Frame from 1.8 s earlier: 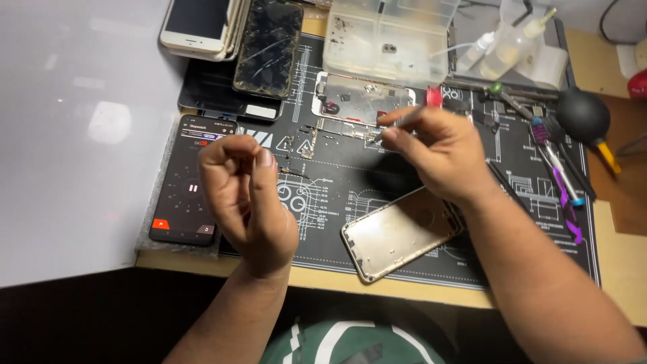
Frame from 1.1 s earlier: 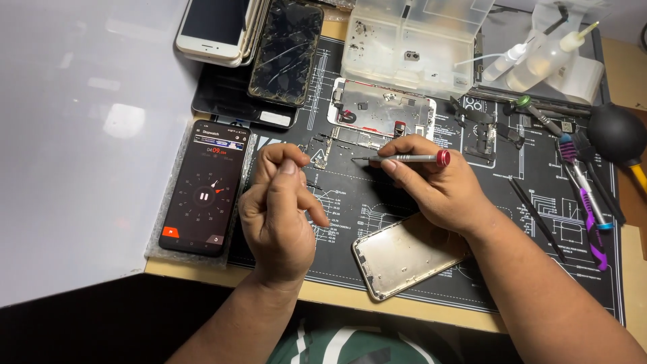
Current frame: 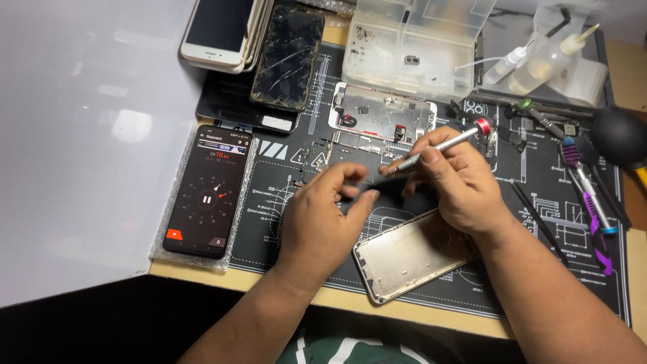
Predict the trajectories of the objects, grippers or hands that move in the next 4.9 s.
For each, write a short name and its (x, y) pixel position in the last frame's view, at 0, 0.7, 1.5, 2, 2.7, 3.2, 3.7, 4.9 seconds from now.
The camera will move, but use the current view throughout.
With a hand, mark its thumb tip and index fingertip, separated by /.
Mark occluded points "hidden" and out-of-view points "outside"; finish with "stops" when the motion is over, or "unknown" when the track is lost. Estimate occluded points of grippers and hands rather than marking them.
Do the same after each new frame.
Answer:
silver precision screwdriver with red cap: (435, 150) (432, 151) (437, 155) (436, 162) (440, 159) (444, 157) (445, 158) (446, 165)
left hand: (372, 195)/(366, 177) (375, 193)/(375, 192) (378, 193)/(376, 194) (374, 190)/(376, 190) (379, 193)/(378, 189) (381, 191)/(380, 188) (385, 195)/(377, 186) (382, 196)/(380, 194)
right hand: (426, 154)/(414, 158) (420, 154)/(403, 156) (422, 158)/(407, 161) (417, 166)/(404, 167) (422, 163)/(409, 164) (428, 160)/(412, 163) (429, 161)/(413, 162) (429, 174)/(422, 168)

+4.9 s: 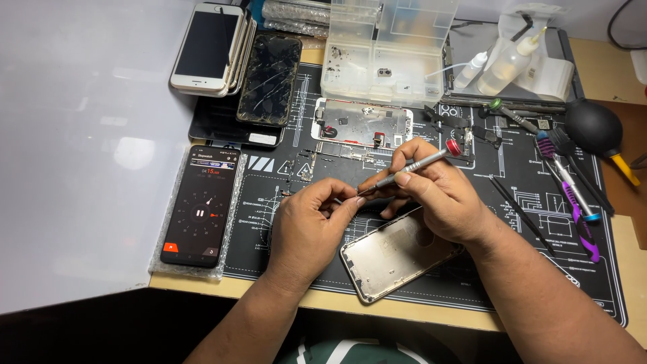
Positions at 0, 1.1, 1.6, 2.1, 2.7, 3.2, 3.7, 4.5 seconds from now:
silver precision screwdriver with red cap: (412, 168) (416, 164) (481, 229) (426, 296) (413, 288) (411, 286) (421, 288) (417, 287)
left hand: (358, 201)/(357, 200) (355, 203)/(352, 195) (361, 227)/(368, 225) (369, 233)/(367, 237) (371, 234)/(371, 235) (371, 233)/(370, 237) (379, 241)/(381, 227) (379, 237)/(376, 233)
right hand: (396, 178)/(392, 172) (396, 166)/(393, 167) (462, 236)/(463, 220) (417, 302)/(423, 284) (403, 293)/(407, 279) (402, 290)/(406, 276) (411, 295)/(413, 278) (406, 299)/(409, 276)

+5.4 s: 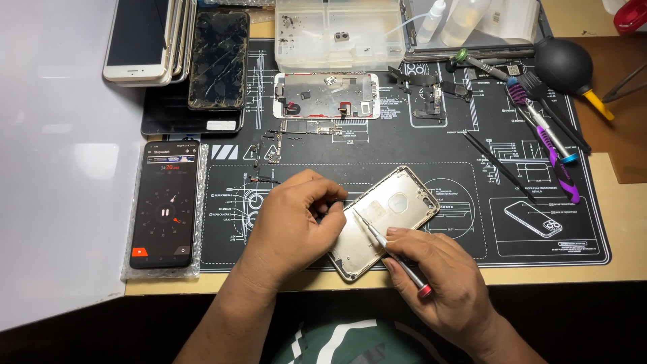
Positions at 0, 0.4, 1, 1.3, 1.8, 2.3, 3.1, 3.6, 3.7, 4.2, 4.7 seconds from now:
silver precision screwdriver with red cap: (395, 255) (390, 252) (389, 253) (389, 253) (387, 254) (382, 245) (384, 250) (392, 250) stops
left hand: (335, 208)/(347, 201) (338, 213)/(341, 213) (340, 212)/(341, 213) (340, 211)/(341, 214) (339, 211)/(342, 212) (339, 210)/(340, 214) (338, 212)/(339, 216) (354, 214)/(351, 201) (352, 211)/(352, 205) (350, 211)/(350, 210) (351, 211)/(350, 211)

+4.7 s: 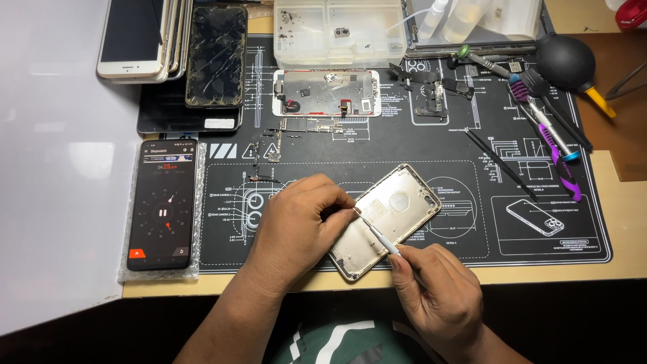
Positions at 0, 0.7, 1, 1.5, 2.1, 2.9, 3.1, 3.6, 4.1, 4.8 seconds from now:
silver precision screwdriver with red cap: (394, 251) (397, 249) (393, 249) (389, 248) (386, 247) (383, 245) (382, 245) (386, 246) stops
left hand: (353, 210)/(351, 210) (340, 209)/(348, 206) stops
right hand: (397, 261)/(399, 255) (399, 260)/(402, 252) (394, 258)/(397, 254) (390, 256)/(392, 252) (387, 256)/(391, 250) (381, 252)/(388, 244) (380, 252)/(387, 245) (382, 251)/(389, 251) stops

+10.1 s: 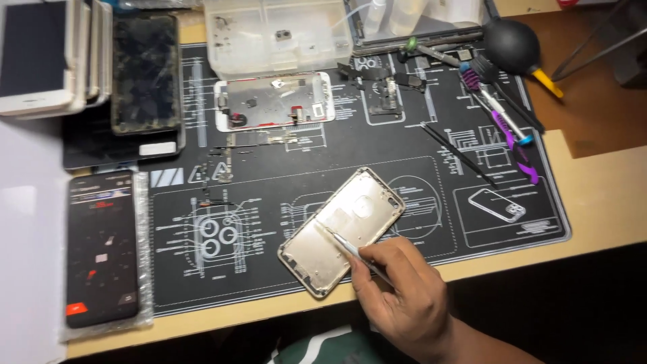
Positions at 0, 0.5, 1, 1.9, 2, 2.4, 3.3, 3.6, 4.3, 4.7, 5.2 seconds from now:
silver precision screwdriver with red cap: (359, 255) (359, 255) (353, 255) (348, 257) (348, 258) (346, 258) (352, 256) (352, 256) (350, 255) stops

